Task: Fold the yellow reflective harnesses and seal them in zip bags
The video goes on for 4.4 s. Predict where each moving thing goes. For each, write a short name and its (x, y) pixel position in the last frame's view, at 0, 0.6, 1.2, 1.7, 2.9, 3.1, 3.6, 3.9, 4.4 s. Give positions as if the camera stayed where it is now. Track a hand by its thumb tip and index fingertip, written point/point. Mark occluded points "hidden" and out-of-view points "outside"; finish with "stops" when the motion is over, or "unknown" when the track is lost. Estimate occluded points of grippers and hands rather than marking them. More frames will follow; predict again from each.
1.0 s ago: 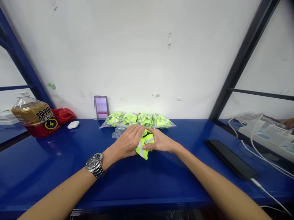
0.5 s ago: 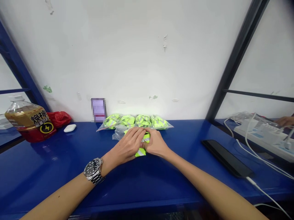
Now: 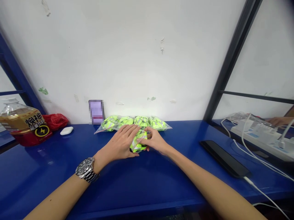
yellow reflective harness: (138, 141) (132, 141) (128, 136) (133, 132) (136, 142) (137, 144) (138, 133) (136, 142) (139, 139)
clear zip bag: (132, 139) (134, 145) (131, 141) (135, 133) (136, 140) (137, 142) (138, 130) (137, 139) (139, 136)
left hand: (138, 151)/(142, 128) (141, 151)/(147, 139) (145, 151)/(149, 141) (140, 136)/(132, 118) (137, 128)/(136, 130) (136, 132)/(137, 135) (129, 122)/(131, 122) (128, 123)/(127, 125) (129, 122)/(127, 124)
right hand: (138, 141)/(142, 133) (137, 150)/(135, 139) (140, 142)/(141, 140) (143, 134)/(145, 129) (150, 128)/(145, 125) (151, 128)/(149, 131) (155, 119)/(151, 119) (153, 123)/(154, 126) (159, 119)/(157, 122)

